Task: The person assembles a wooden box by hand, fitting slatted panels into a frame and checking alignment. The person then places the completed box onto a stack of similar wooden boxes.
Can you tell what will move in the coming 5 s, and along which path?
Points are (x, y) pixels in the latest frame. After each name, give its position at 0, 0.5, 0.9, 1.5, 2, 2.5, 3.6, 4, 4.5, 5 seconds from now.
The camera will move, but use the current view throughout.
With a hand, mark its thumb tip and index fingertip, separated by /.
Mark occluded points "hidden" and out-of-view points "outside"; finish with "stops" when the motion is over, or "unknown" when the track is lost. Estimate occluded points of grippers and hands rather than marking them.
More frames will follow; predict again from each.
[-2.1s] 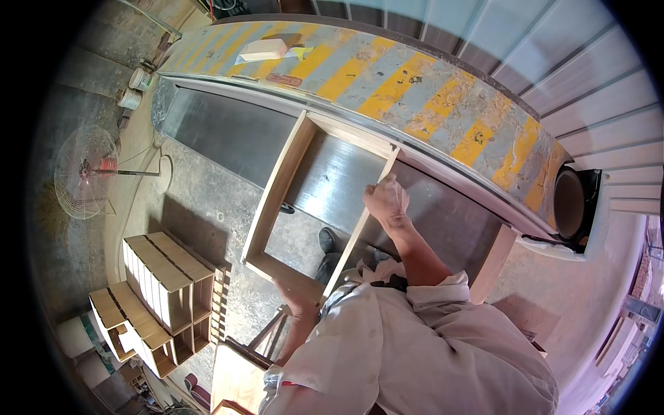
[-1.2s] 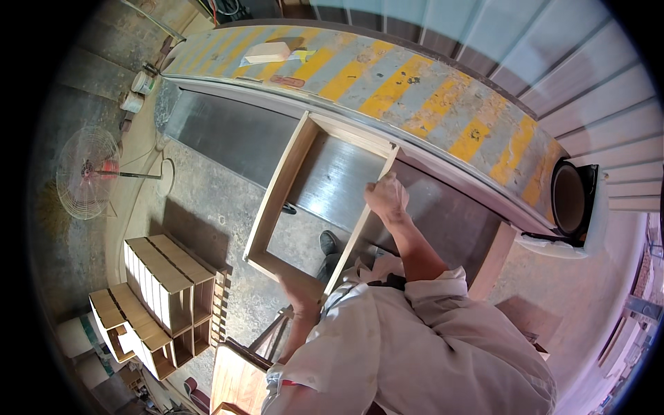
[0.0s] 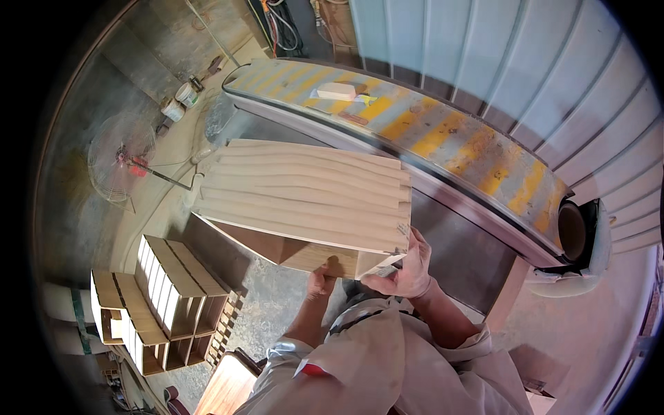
wooden box frame: (309, 210) (356, 196) (361, 191) (341, 216) (335, 242) (338, 279) (323, 305) (323, 305) (320, 309) (300, 284)
left hand: (328, 263)/(326, 253) (340, 244)/(342, 235) (289, 222)/(296, 219) (258, 208)/(257, 193) (249, 228)/(255, 223) (260, 264)/(267, 258) (270, 313)/(272, 306) (271, 316)/(271, 309) (262, 312)/(257, 295) (260, 319)/(264, 309)
right hand: (367, 269)/(397, 222) (424, 246)/(427, 214) (427, 235)/(445, 208) (414, 237)/(423, 215) (406, 254)/(410, 231) (452, 256)/(421, 272) (435, 299)/(414, 311) (437, 297)/(415, 310) (435, 295)/(408, 306) (397, 291)/(370, 308)

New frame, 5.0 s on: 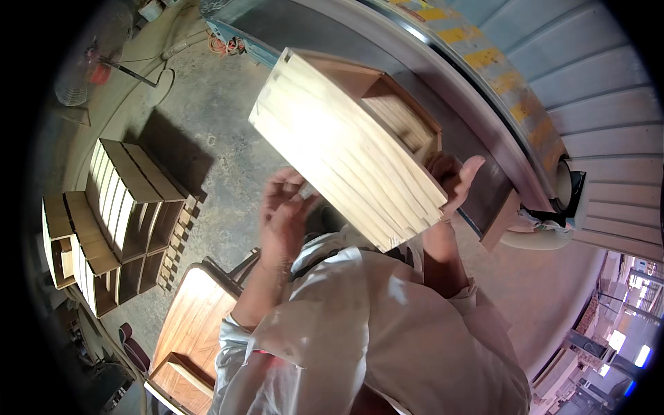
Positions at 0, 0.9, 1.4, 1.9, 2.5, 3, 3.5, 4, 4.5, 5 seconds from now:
wooden box frame: (350, 145) (325, 150) (336, 153) (391, 147) (403, 140) (403, 139) (395, 132) stops
left hand: (289, 189)/(294, 175) (261, 214)/(290, 208) (279, 228)/(285, 223) (326, 204)/(343, 199) (347, 193)/(352, 192) (355, 193)/(356, 195) (348, 188)/(337, 182) (346, 187)/(335, 182) (348, 186)/(336, 183) (352, 185)/(337, 182)
right hand: (482, 162)/(437, 183) (417, 157)/(422, 155) (394, 156)/(409, 146) (442, 150)/(454, 147) (451, 138)/(462, 135) (452, 134)/(460, 132) (443, 129)/(453, 128) stops

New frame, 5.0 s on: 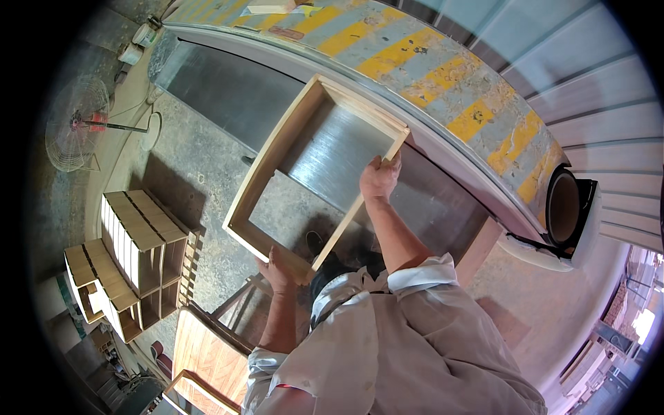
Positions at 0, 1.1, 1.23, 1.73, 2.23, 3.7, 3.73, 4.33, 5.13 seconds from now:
wooden box frame: (315, 177) (315, 178) (315, 177) (315, 178) (315, 177) (247, 132) (246, 131) (239, 128) (241, 130)
left hand: (273, 248)/(265, 242) (271, 247)/(267, 243) (271, 247)/(266, 243) (271, 247)/(266, 242) (273, 248)/(264, 242) (210, 195)/(213, 197) (209, 194)/(212, 195) (208, 196)/(212, 195) (213, 203)/(214, 196)
right hand: (378, 157)/(398, 149) (378, 156)/(398, 148) (378, 156)/(398, 148) (378, 156)/(398, 149) (379, 157)/(398, 148) (302, 113)/(320, 103) (300, 112)/(318, 103) (291, 105)/(307, 96) (291, 103)/(310, 96)

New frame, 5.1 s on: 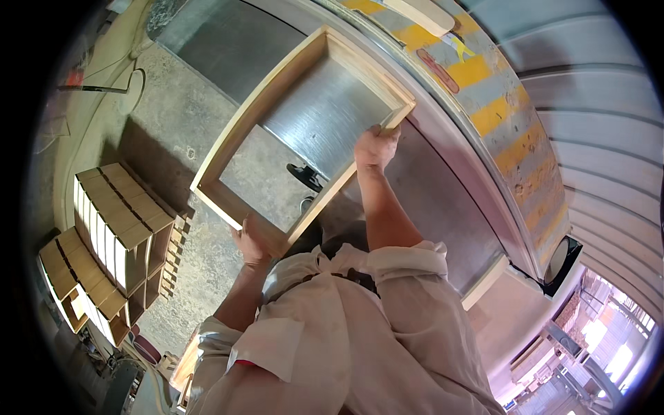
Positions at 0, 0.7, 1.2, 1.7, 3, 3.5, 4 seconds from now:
left hand: (254, 223)/(251, 212) (249, 220)/(244, 214) (243, 217)/(248, 213) (247, 220)/(247, 218) (245, 218)/(248, 214) (239, 217)/(240, 214) (237, 215)/(237, 211)

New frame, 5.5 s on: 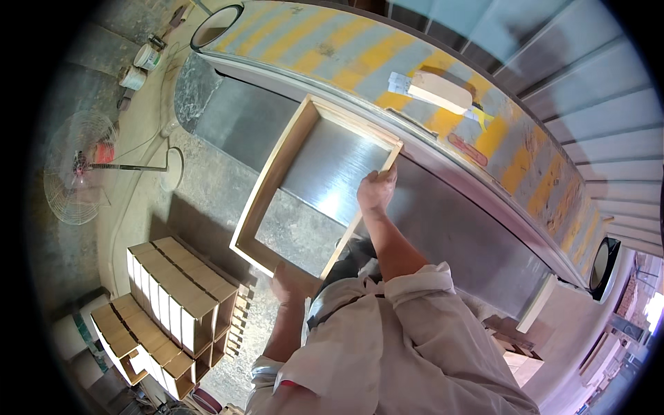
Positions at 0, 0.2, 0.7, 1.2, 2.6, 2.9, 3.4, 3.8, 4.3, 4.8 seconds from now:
wooden box frame: (315, 192) (307, 187) (301, 182) (307, 185) (353, 213) stops
left hand: (279, 263)/(283, 260) (272, 258)/(277, 256) (267, 255)/(270, 252) (273, 258)/(280, 257) (313, 286)/(320, 285) (315, 285)/(320, 285) (316, 285)/(319, 284) (315, 285)/(320, 284) (315, 284)/(319, 284) (315, 285)/(315, 280)
right hand: (375, 173)/(395, 162) (367, 170)/(387, 158) (360, 166)/(379, 153) (366, 168)/(386, 157) (415, 198)/(430, 185) (416, 198)/(431, 186) (416, 197)/(430, 186) (415, 196)/(430, 185) (414, 197)/(429, 185) (413, 188)/(426, 181)

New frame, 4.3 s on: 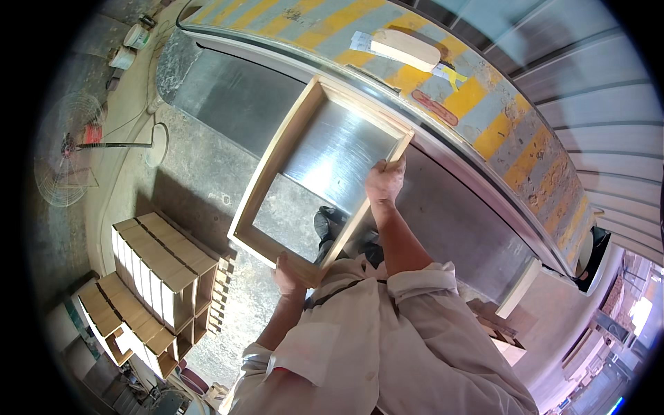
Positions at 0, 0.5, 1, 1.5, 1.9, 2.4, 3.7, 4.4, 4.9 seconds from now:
wooden box frame: (319, 179) (318, 180) (317, 179) (304, 169) (296, 164) (297, 166) (314, 176) (323, 182) (325, 185)
left hand: (281, 253)/(286, 253) (281, 253)/(282, 249) (281, 256)/(288, 254) (269, 247)/(277, 247) (262, 241)/(269, 241) (260, 241)/(272, 241) (280, 253)/(287, 253) (287, 258)/(296, 257) (289, 259)/(298, 258)
right hand: (384, 163)/(401, 152) (383, 154)/(398, 148) (382, 157)/(394, 149) (371, 153)/(385, 143) (362, 147)/(376, 137) (364, 147)/(379, 138) (381, 159)/(393, 147) (391, 164)/(402, 153) (392, 165)/(402, 154)

